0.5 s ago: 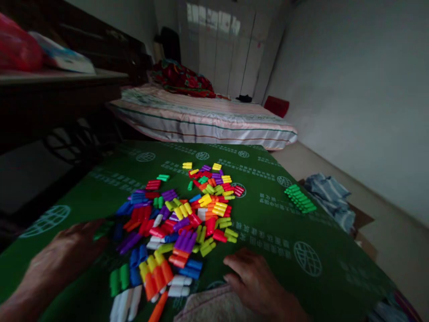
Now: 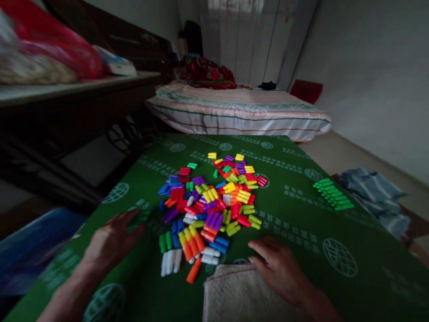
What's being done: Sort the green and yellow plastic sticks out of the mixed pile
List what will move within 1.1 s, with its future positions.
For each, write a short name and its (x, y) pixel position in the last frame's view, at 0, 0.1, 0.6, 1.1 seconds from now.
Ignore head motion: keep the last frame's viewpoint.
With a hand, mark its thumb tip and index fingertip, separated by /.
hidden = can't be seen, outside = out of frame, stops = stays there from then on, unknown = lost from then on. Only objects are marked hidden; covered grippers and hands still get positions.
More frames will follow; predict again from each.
green four-stick block: (141, 210) (136, 226) (145, 250) (163, 248)
left hand: (140, 222)/(136, 213) (141, 230)/(138, 218) (140, 265)/(155, 239) (164, 254)/(169, 238)
right hand: (255, 257)/(246, 250) (254, 259)/(244, 253) (220, 277)/(205, 271) (224, 282)/(215, 280)

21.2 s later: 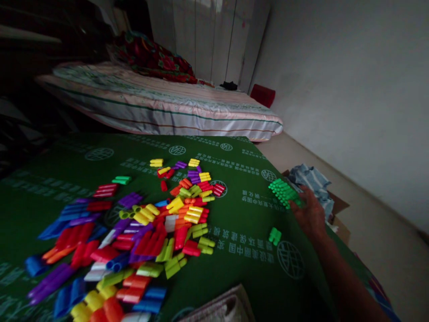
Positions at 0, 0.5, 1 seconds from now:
green two-stick block: (298, 202) (254, 231) (246, 248)
right hand: (289, 200)/(297, 189) (249, 231)/(251, 217) outside

